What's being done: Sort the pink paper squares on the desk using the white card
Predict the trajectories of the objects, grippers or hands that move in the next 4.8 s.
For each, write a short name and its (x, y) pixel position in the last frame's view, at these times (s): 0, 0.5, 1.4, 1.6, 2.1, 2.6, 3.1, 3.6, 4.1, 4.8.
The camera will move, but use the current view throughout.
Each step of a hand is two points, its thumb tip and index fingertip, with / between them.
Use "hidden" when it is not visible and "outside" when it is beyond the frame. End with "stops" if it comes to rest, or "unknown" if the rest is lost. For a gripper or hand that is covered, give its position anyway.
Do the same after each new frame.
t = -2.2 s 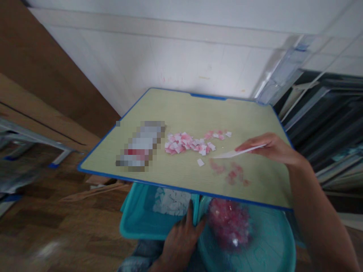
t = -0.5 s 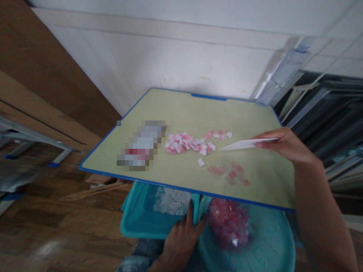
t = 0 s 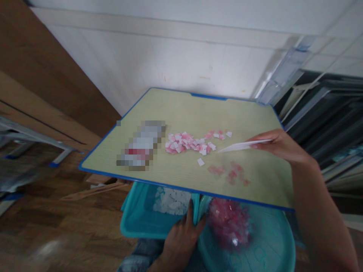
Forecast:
white plastic card: (243, 147) (230, 161) (247, 158) (247, 144) (247, 153) (247, 168) (250, 180) (252, 183) (256, 192) (259, 206)
cluster of translucent pink squares: (232, 172) (234, 174) (241, 180) (242, 180) (242, 180) (244, 187) (246, 199) hidden hidden hidden
right hand: (251, 148)/(246, 145) (243, 160)/(232, 160) (261, 158)/(255, 158) (254, 146)/(253, 143) (251, 151)/(248, 148) (252, 166)/(248, 162) (254, 179)/(250, 173) (258, 182)/(258, 178) (267, 197)/(265, 198) (275, 219)/(260, 209)

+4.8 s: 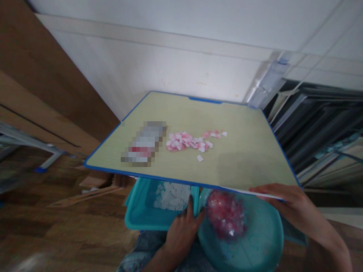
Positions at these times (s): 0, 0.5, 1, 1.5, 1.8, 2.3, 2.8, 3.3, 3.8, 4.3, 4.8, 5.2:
white plastic card: (251, 193) (251, 194) (253, 195) (228, 149) (214, 153) (227, 145) (227, 151) (229, 150) (220, 158) (213, 155) (207, 168) (231, 137)
small white paper square: (200, 158) (200, 158) (200, 158) (200, 158) (190, 164) (191, 163) (191, 163) (191, 163) (189, 164) (184, 176) hidden hidden
right hand: (264, 202)/(252, 195) (265, 205)/(251, 198) (265, 204)/(253, 198) (234, 149)/(231, 146) (221, 151)/(218, 149) (230, 144)/(229, 142) (231, 149)/(228, 146) (230, 148)/(228, 146) (223, 156)/(220, 153) (218, 153)/(216, 150) (212, 164)/(209, 159) (235, 135)/(237, 125)

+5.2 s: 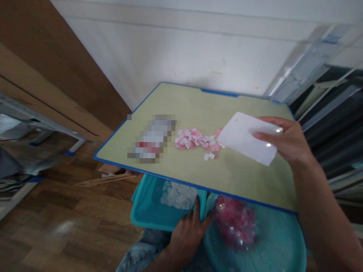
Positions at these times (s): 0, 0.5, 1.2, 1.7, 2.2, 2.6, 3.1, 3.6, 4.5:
white plastic card: (250, 138) (252, 133) (237, 145) (230, 150) (223, 155) (213, 167) (242, 139) (241, 143) (245, 149)
small cluster of translucent pink squares: hidden hidden hidden hidden hidden hidden (215, 153) (215, 158) (223, 168)
right hand: (255, 135)/(258, 123) (258, 133)/(259, 127) (241, 142)/(240, 138) (233, 147)/(231, 145) (227, 152)/(225, 149) (216, 164)/(215, 163) (249, 142)/(246, 138) (247, 147)/(241, 142) (249, 151)/(245, 147)

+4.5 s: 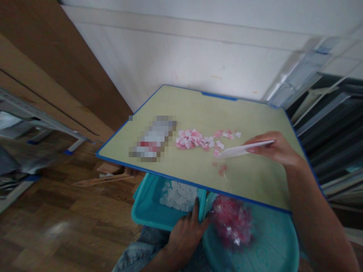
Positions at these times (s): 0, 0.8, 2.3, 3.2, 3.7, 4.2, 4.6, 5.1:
white plastic card: (243, 150) (246, 150) (244, 155) (254, 170) (256, 184) (260, 208) (253, 160) (271, 187)
small cluster of translucent pink squares: (221, 168) (221, 168) (233, 184) (247, 192) hidden hidden hidden hidden
right hand: (246, 151)/(242, 148) (251, 152)/(247, 150) (250, 157)/(244, 154) (263, 166)/(256, 165) (261, 176)/(254, 174) (254, 175)/(240, 170) (261, 159)/(255, 157) (281, 188)/(276, 184)

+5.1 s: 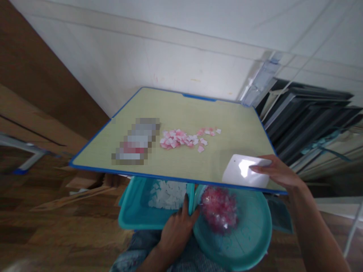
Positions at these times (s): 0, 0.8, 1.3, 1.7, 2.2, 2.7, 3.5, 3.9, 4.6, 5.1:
white plastic card: (246, 172) (221, 136) (225, 140) (226, 141) (224, 148) (228, 159) (230, 154) (225, 138) (198, 159) (193, 162)
right hand: (253, 171)/(250, 169) (223, 134)/(228, 134) (227, 138)/(227, 139) (228, 139)/(228, 140) (228, 145)/(227, 145) (232, 153)/(228, 152) (235, 151)/(232, 150) (226, 135)/(228, 135) (200, 156)/(202, 157) (198, 160)/(199, 160)

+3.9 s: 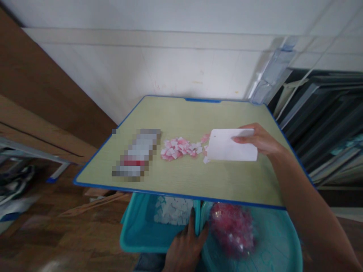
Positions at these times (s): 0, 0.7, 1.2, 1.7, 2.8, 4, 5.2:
white plastic card: (233, 145) (201, 173) (197, 176) (215, 149) (231, 148) (233, 137) (232, 144)
left hand: (193, 241)/(208, 223) (199, 241)/(210, 223) (201, 241)/(210, 225) (200, 241)/(210, 225) stops
right hand: (234, 142)/(236, 141) (204, 169)/(207, 169) (202, 174)/(204, 172) (219, 147)/(217, 143) (234, 144)/(240, 147) (237, 137)/(240, 139) (237, 142)/(235, 142)

